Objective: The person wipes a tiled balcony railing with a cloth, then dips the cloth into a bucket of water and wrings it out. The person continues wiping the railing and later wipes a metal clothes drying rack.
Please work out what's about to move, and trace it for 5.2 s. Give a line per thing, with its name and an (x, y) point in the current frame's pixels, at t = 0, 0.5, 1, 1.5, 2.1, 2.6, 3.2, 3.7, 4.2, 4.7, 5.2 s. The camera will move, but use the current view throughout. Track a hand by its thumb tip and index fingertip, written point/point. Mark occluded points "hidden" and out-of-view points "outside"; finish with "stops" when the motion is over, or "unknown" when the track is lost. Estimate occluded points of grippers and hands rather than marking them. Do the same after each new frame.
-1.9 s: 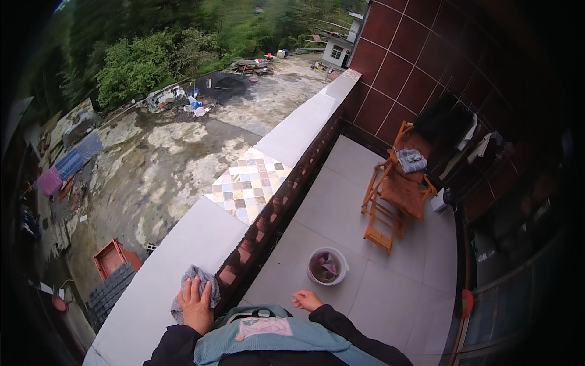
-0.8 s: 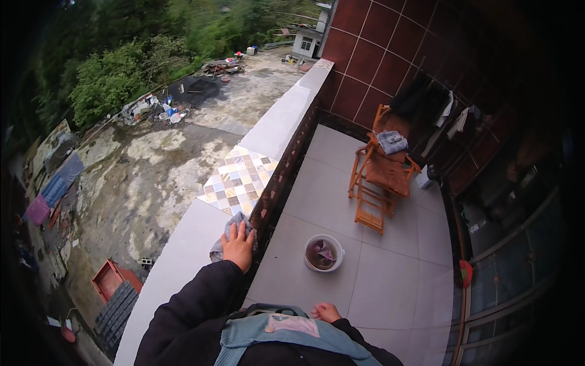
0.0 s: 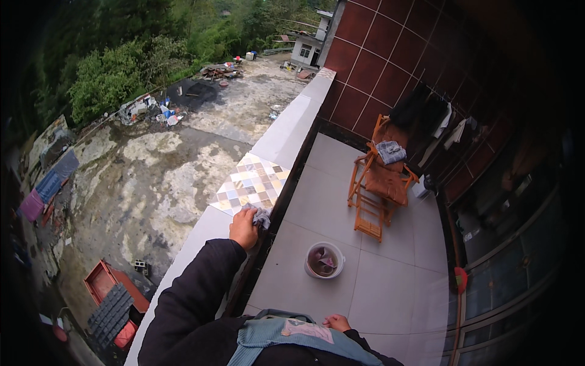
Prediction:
gray cleaning cloth: (258, 218) (314, 274) (320, 288) (329, 276) hidden hidden hidden hidden hidden hidden (317, 261)
left hand: (256, 225)/(256, 209) (311, 273)/(316, 266) (318, 288)/(318, 282) (325, 277)/(323, 270) (315, 264)/(312, 254) (314, 262)/(311, 253) (313, 260)/(312, 252) (314, 262)/(312, 253) (318, 263)/(317, 255) (314, 262)/(311, 257) (314, 266)/(312, 256)
right hand: (326, 316)/(323, 319) (329, 296)/(322, 297) (328, 289)/(316, 292) (335, 283)/(325, 288) (316, 264)/(308, 265) (311, 257)/(305, 259) (311, 257)/(305, 259) (316, 259)/(309, 261) (318, 258)/(310, 259) (313, 251)/(304, 252) (314, 262)/(304, 262)

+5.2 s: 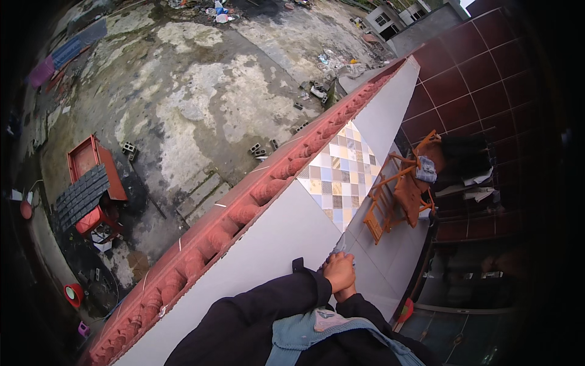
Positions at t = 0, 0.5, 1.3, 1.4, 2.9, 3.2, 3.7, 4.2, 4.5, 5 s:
gray cleaning cloth: (352, 264) (351, 266) (340, 261) (339, 261) (353, 275) (369, 263) (352, 255) (336, 269) (329, 257) (317, 247)
left hand: (351, 270)/(351, 258) (351, 271)/(351, 260) (341, 263)/(343, 253) (340, 262)/(342, 253) (357, 274)/(353, 268) (374, 261)/(372, 255) (363, 246)/(353, 245) (333, 257)/(329, 263) (324, 258)/(320, 256) (314, 258)/(311, 258)
right hand: (346, 261)/(335, 255) (341, 266)/(332, 263) (341, 270)/(327, 271) (340, 270)/(326, 271) (364, 275)/(359, 266) (365, 263)/(364, 255) (358, 252)/(357, 251) (345, 267)/(342, 266) (342, 261)/(340, 258) (317, 255)/(318, 245)

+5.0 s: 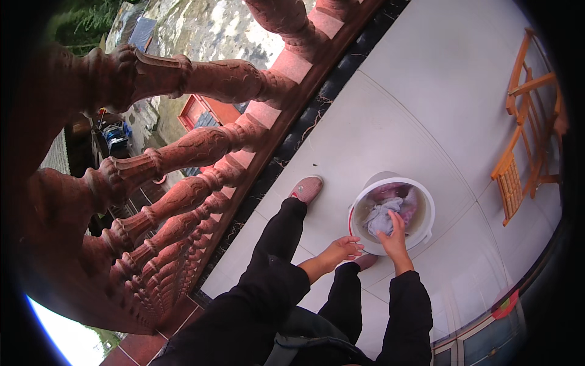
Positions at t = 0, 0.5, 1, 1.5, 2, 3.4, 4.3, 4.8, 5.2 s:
gray cleaning cloth: (384, 217) (381, 224) (383, 240) (390, 232) (390, 227) (397, 225) (383, 226) (392, 234) (393, 226)
left hand: (357, 246)/(360, 240) (364, 240)/(367, 236) (384, 239)/(385, 242) (384, 238)/(378, 243) (380, 245)/(371, 228) (388, 244)/(380, 233) (386, 236)/(372, 222) (389, 245)/(394, 245) (388, 247)/(383, 229)
right hand: (377, 234)/(388, 213) (385, 220)/(387, 215) (391, 262)/(389, 258) (416, 249)/(409, 250) (402, 241)/(408, 226) (419, 249)/(418, 247) (390, 250)/(392, 246) (404, 242)/(400, 245) (417, 248)/(422, 238)

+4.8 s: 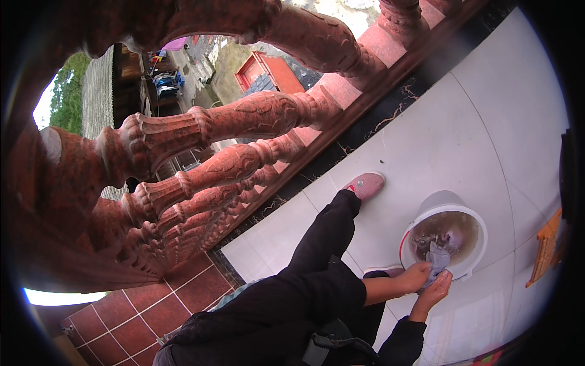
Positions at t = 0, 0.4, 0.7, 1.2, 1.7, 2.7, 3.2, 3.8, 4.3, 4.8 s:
gray cleaning cloth: (436, 261) (439, 252) (428, 242) (427, 255) (428, 255) (438, 261) (443, 240) (429, 262) (426, 249) (439, 246)
left hand: (430, 272)/(433, 273) (428, 274)/(429, 253) (427, 272)/(423, 248) (428, 257)/(415, 239) (425, 266)/(423, 266) (425, 268)/(432, 257) (423, 264)/(425, 250) (424, 256)/(418, 239) (417, 266)/(420, 258) (420, 267)/(419, 249)
right hand: (444, 274)/(439, 274) (451, 283)/(459, 273) (435, 247)/(446, 234) (436, 271)/(435, 265) (441, 266)/(440, 260) (449, 271)/(444, 266) (438, 247)/(438, 245) (440, 278)/(434, 273) (432, 265)/(432, 264) (443, 265)/(451, 259)

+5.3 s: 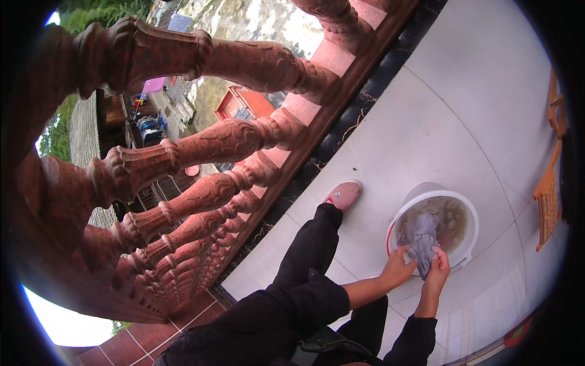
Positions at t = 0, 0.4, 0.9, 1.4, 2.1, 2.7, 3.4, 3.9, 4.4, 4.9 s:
gray cleaning cloth: (422, 242) (409, 276) (430, 251) (434, 249) (418, 250) (434, 264) (422, 265) (422, 278) (412, 278) hidden
left hand: (415, 260)/(405, 247) (420, 257)/(411, 252) (418, 278)/(426, 266) (417, 265)/(419, 248) (424, 263)/(425, 257) (425, 277)/(421, 266) (431, 269)/(431, 272) (430, 287)/(428, 287) (418, 292)/(412, 267) (410, 283)/(404, 265)
right hand: (433, 255)/(433, 248) (421, 323)/(415, 310) (455, 260)/(441, 250) (456, 250)/(451, 242) (417, 283)/(418, 272) (460, 257)/(455, 240) (447, 277)/(446, 259) (435, 262)/(428, 266) (421, 260)/(419, 263) (412, 257)/(412, 263)

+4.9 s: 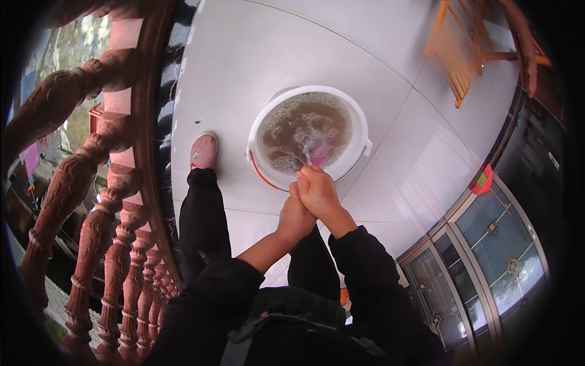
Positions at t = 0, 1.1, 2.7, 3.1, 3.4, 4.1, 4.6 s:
gray cleaning cloth: hidden hidden (319, 359) outside outside outside (291, 365)
left hand: (317, 199)/(298, 184) (301, 196)/(288, 180) outside (347, 365)/(349, 348) (346, 360)/(349, 348) outside (301, 364)/(300, 361)
right hand: (297, 175)/(302, 180) (278, 175)/(280, 180) (312, 347)/(351, 347) outside outside outside outside/(284, 365)

